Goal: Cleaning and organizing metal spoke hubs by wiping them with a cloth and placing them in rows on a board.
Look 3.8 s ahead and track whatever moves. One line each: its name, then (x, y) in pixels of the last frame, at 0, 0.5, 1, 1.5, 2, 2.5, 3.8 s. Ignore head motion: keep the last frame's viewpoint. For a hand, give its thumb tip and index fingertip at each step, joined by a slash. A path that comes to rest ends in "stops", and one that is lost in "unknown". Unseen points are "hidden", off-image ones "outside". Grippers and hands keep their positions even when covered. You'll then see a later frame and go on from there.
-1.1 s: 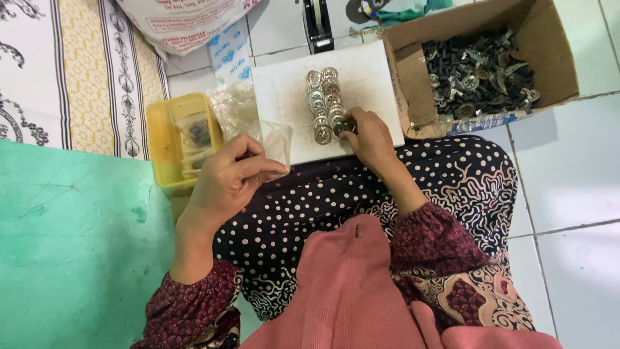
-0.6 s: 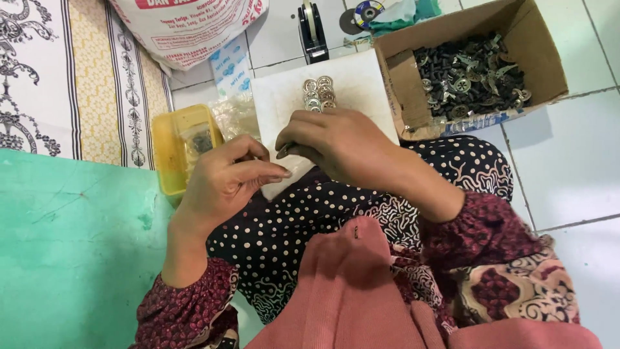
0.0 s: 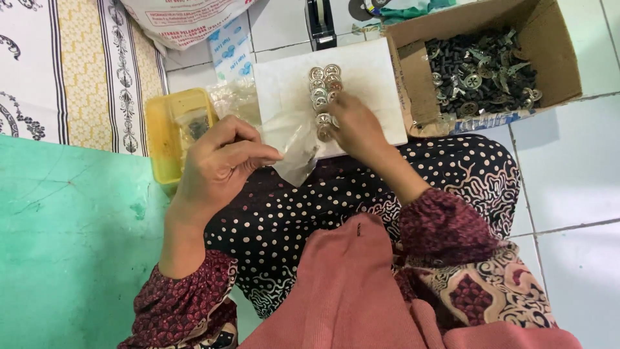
small clear plastic bag: (293, 150) (294, 142) (303, 159) (292, 145) (295, 143) (290, 148) (289, 150)
round metal spoke hub: (325, 134) (326, 131) (297, 132) hidden hidden hidden hidden
round metal spoke hub: hidden hidden hidden (342, 116) (339, 105) (294, 147) hidden
round metal spoke hub: (340, 112) (340, 112) (340, 112) (340, 112) (340, 112) hidden (305, 100)
left hand: (275, 155)/(279, 149) (278, 145)/(282, 139) (291, 143)/(294, 143) (282, 140)/(288, 145) (286, 139)/(291, 144) (279, 144)/(280, 146) (280, 147)/(284, 148)
right hand: (323, 128)/(321, 108) (324, 140)/(328, 122) (296, 132)/(293, 120) (341, 126)/(341, 104) (339, 109)/(342, 95) (291, 110)/(288, 100) (310, 100)/(317, 82)

